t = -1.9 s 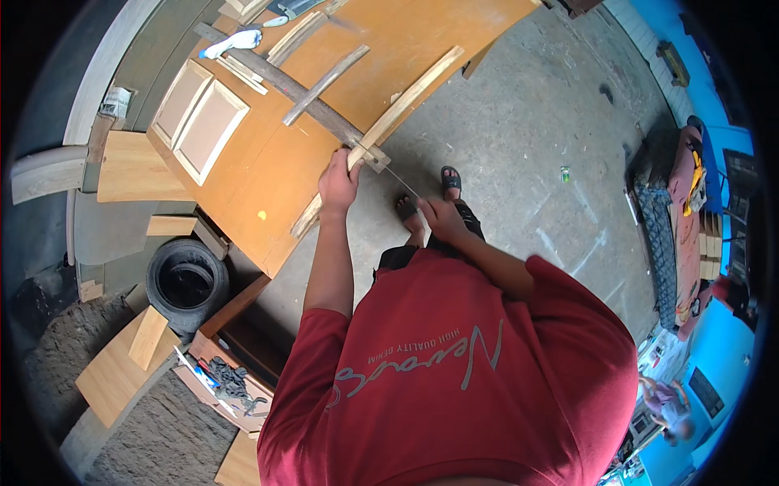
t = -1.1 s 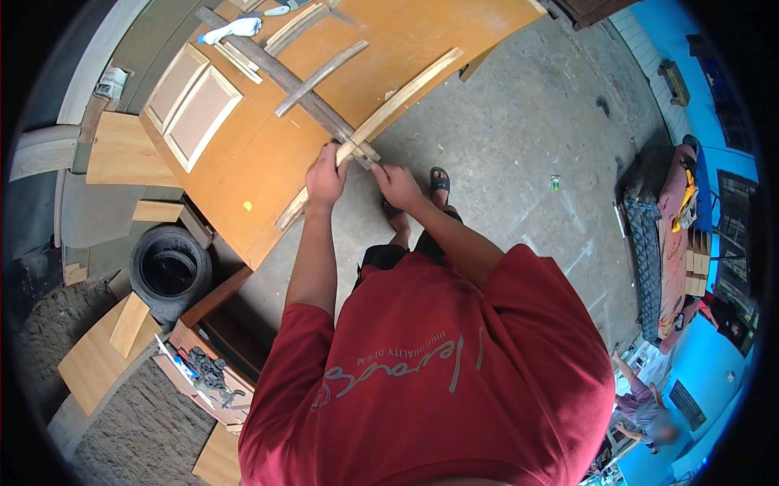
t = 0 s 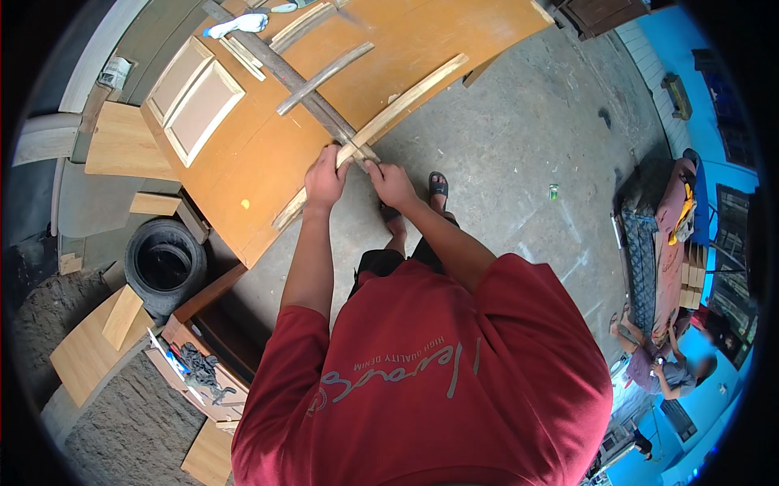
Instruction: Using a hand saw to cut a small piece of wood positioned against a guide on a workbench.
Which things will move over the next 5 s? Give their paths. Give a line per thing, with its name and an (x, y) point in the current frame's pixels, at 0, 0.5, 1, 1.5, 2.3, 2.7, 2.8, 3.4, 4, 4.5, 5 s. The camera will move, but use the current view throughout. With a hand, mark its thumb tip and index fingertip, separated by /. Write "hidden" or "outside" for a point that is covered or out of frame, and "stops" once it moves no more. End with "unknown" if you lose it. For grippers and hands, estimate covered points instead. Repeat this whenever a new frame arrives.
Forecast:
thin-bladed hand saw: (354, 146) (355, 149) (365, 159) (371, 168) (358, 154) (371, 165) (367, 167) (375, 173) (393, 190) (378, 179) (370, 166)
right hand: (371, 167)/(379, 180) (372, 171)/(382, 185) (380, 179)/(389, 192) (383, 187)/(392, 200) (375, 176)/(380, 187) (385, 185)/(390, 194) (389, 190)/(394, 198) (390, 197)/(397, 201) (403, 207)/(410, 215) (394, 200)/(399, 206) (385, 189)/(392, 196)

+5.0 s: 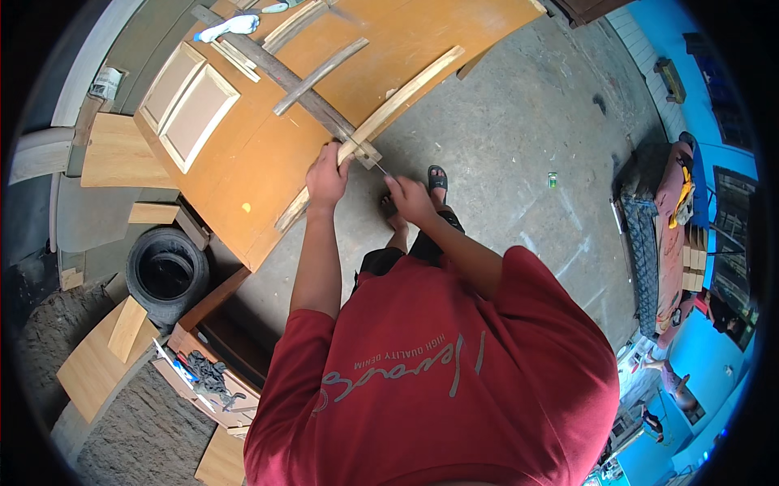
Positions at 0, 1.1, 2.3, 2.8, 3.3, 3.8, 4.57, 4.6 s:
thin-bladed hand saw: (372, 162) (373, 159) (396, 183) (396, 180) (394, 179) (382, 167) (372, 154) (364, 146)
right hand: (389, 184)/(396, 191) (388, 176)/(396, 185) (412, 207)/(418, 214) (409, 200)/(414, 206) (407, 197)/(413, 205) (397, 189)/(403, 198) (390, 178)/(396, 188) (383, 169)/(391, 180)

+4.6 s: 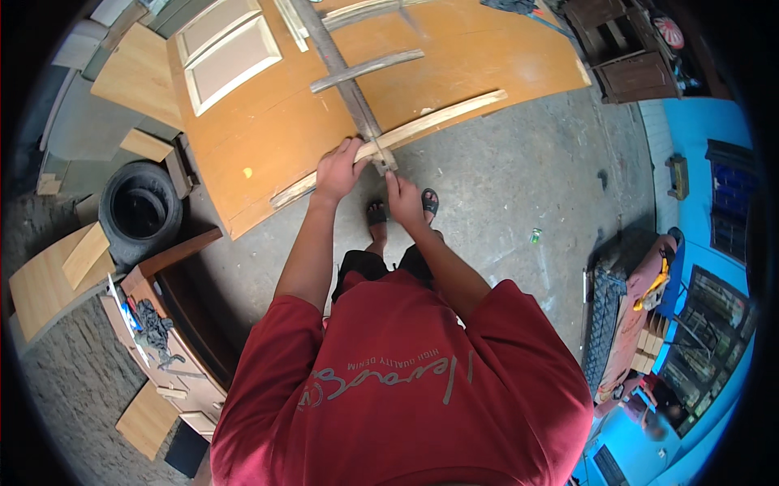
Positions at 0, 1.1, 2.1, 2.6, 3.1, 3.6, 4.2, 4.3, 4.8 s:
thin-bladed hand saw: (379, 151) (380, 142) (377, 141) (376, 142) (378, 145) (379, 146) (374, 146) (387, 169) (381, 159)
right hand: (390, 179)/(392, 191) (390, 170)/(393, 185) (389, 170)/(392, 186) (388, 171)/(391, 186) (389, 175)/(391, 189) (389, 174)/(392, 188) (387, 174)/(390, 188) (397, 197)/(400, 208) (392, 187)/(395, 201)

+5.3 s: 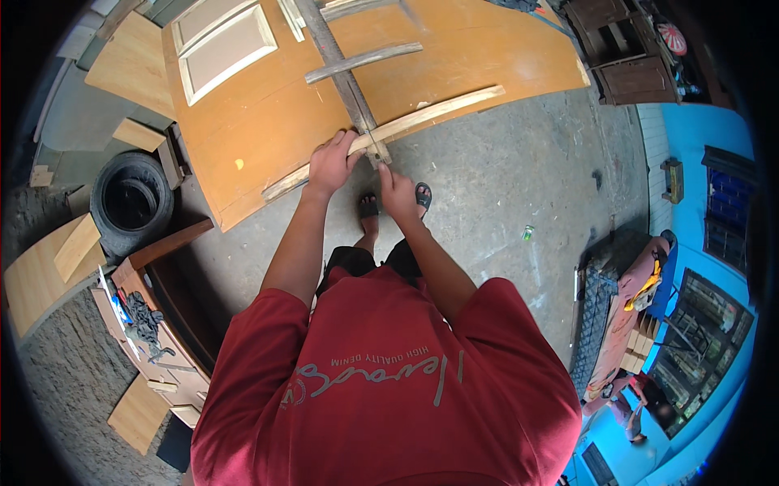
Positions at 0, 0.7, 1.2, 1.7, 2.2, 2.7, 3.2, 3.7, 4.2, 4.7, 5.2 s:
thin-bladed hand saw: (371, 141) (399, 190) (398, 185) (395, 180) (398, 185) (391, 175) (388, 176) (387, 177) (385, 171) stops
right hand: (383, 171)/(386, 188) (406, 214)/(407, 227) (403, 209)/(404, 221) (401, 206)/(401, 217) (404, 209)/(404, 221) (399, 201)/(400, 215) (395, 201)/(399, 214) (395, 204)/(397, 217) (394, 196)/(396, 210) stops

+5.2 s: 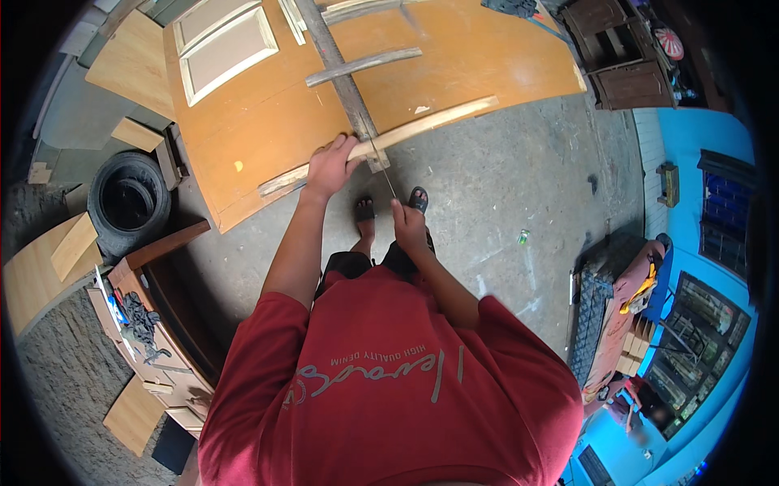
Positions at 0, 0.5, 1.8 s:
thin-bladed hand saw: (385, 174) (389, 181) (375, 116)
long pale wooden strip: (376, 143) (380, 141) (404, 150)
left hand: (361, 156)/(355, 144) (363, 156)/(358, 143) (378, 137)/(401, 146)
right hand: (392, 196)/(393, 213) (395, 205)/(398, 221) (419, 151)/(431, 142)

